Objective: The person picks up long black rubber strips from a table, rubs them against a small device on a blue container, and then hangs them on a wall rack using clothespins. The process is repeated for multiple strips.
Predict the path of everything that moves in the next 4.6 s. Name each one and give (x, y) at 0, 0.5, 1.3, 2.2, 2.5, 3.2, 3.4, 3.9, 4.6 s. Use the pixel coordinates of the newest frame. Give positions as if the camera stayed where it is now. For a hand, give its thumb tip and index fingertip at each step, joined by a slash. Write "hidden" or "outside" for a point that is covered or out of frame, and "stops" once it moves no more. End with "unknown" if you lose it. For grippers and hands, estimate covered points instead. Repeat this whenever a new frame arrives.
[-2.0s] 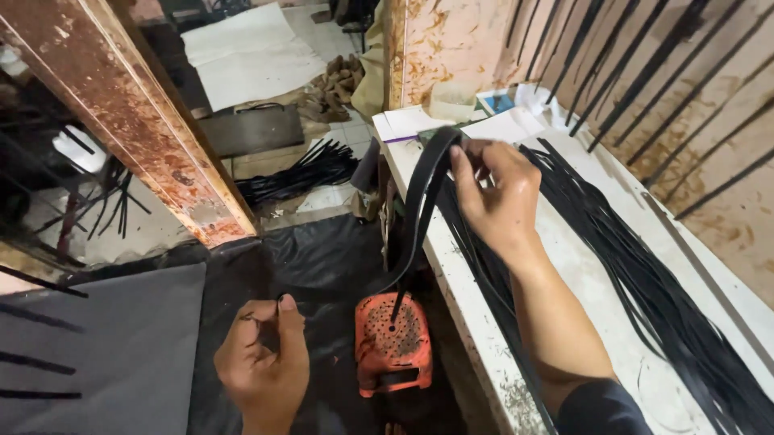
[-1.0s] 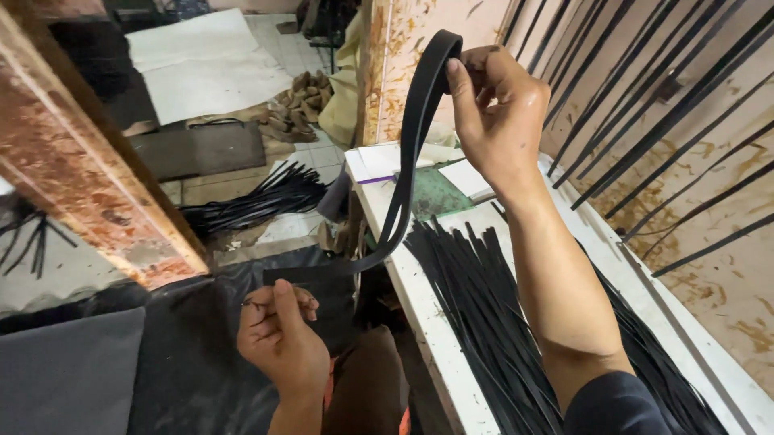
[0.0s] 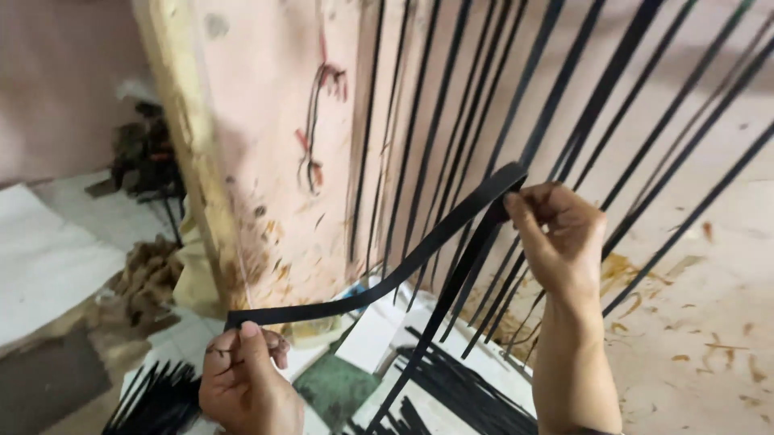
long black rubber strip: (498, 184) (718, 73) (653, 188) (739, 147) (736, 153) (744, 157) (730, 164) (702, 157) (691, 142)
left hand: (243, 327)/(260, 339) (372, 79)/(374, 82) outside outside outside outside outside outside outside
right hand: (514, 201)/(510, 214) (663, 161)/(656, 176) (578, 282)/(572, 288) outside outside outside outside outside outside

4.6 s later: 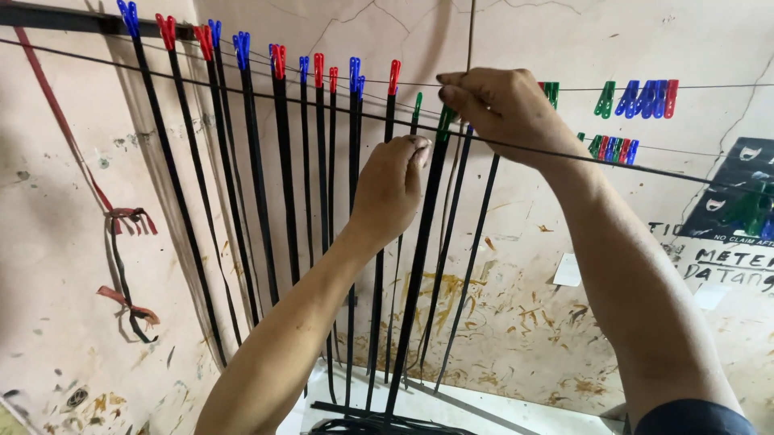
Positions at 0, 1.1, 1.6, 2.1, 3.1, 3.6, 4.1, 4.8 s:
long black rubber strip: (415, 278) (320, 270) (270, 272) (219, 247) (89, 197) (93, 194) (110, 285) (110, 285)
green clothespin: (446, 121) hidden hidden (209, 69) (33, 28) hidden hidden hidden
left hand: (417, 156)/(427, 146) (305, 224)/(315, 212) (265, 215)/(276, 215) (210, 206)/(225, 209) (102, 201)/(125, 202) (89, 203)/(101, 200) (128, 245)/(130, 224) (199, 378)/(207, 341)

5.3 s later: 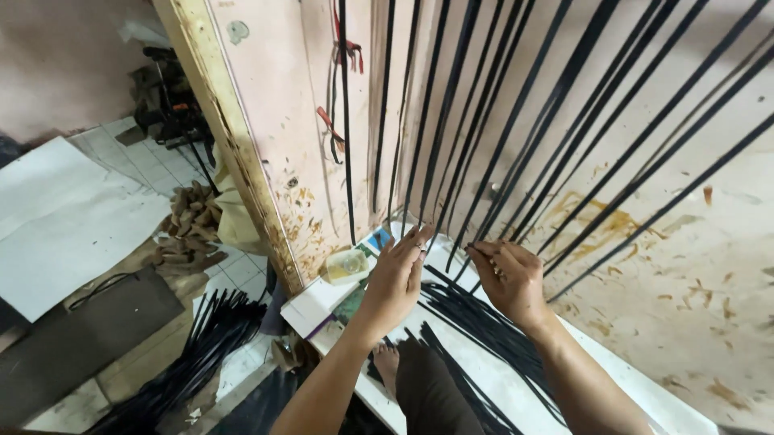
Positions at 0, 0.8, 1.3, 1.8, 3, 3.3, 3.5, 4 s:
left hand: (422, 255)/(433, 226) (431, 327)/(442, 301) (440, 331)/(446, 309) (445, 344)/(449, 327) outside outside outside outside
right hand: (467, 247)/(473, 251) (485, 343)/(490, 351) (471, 393)/(474, 379) outside/(489, 429) outside/(475, 417) outside/(447, 429) (441, 430)/(443, 424) outside

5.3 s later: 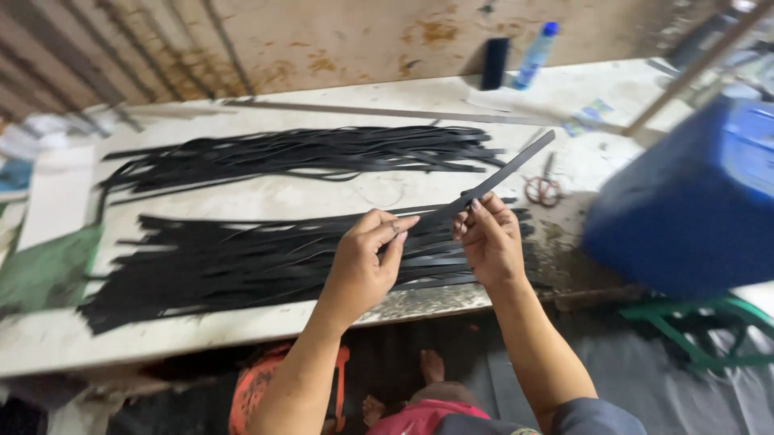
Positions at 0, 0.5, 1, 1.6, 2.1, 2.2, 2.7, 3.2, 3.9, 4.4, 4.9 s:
long black rubber strip: (435, 217) (613, 173) (611, 115) (691, 98) (722, 120) (718, 119) (721, 122) (727, 120) stops
left hand: (402, 234)/(421, 220) (667, 164)/(681, 151) (731, 118)/(749, 116) outside outside outside outside outside outside outside outside
right hand: (476, 203)/(471, 201) (653, 175)/(654, 173) outside outside outside outside outside outside outside outside outside

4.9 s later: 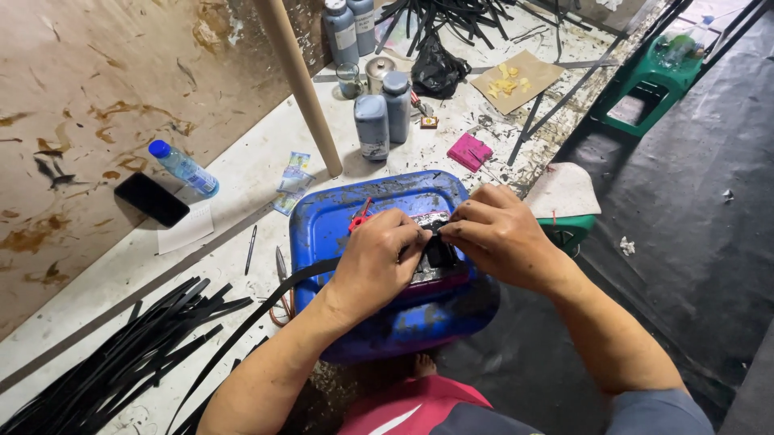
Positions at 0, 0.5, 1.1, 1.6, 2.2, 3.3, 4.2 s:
long black rubber strip: (290, 283) (298, 278) (308, 275) (314, 272) (323, 270) (329, 269) (336, 264)
right hand: (443, 233)/(451, 237) (467, 228)/(470, 231) (464, 229)/(466, 233) (472, 233)/(474, 235) (459, 231)/(462, 232) (448, 231)/(449, 234) (452, 231)/(455, 232)

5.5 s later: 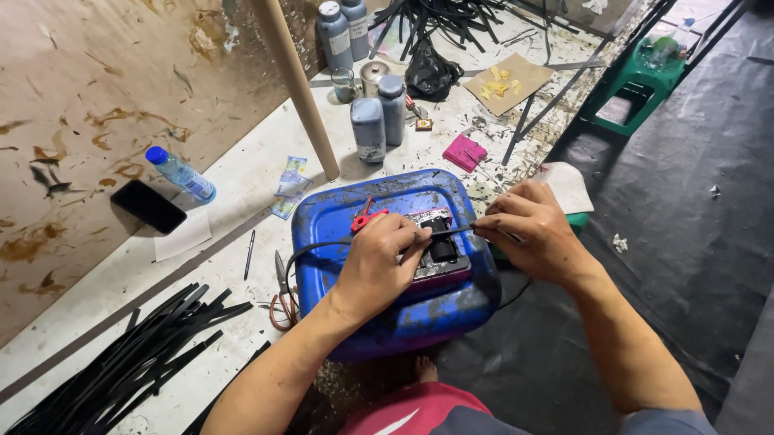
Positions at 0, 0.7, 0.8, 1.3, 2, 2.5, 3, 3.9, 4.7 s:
right hand: (475, 228)/(478, 229) (461, 233)/(462, 235) (455, 232)/(458, 237) (457, 230)/(462, 236) (460, 230)/(465, 234) (466, 232)/(471, 238) (470, 232)/(474, 234) (462, 229)/(472, 232) (449, 231)/(454, 236)

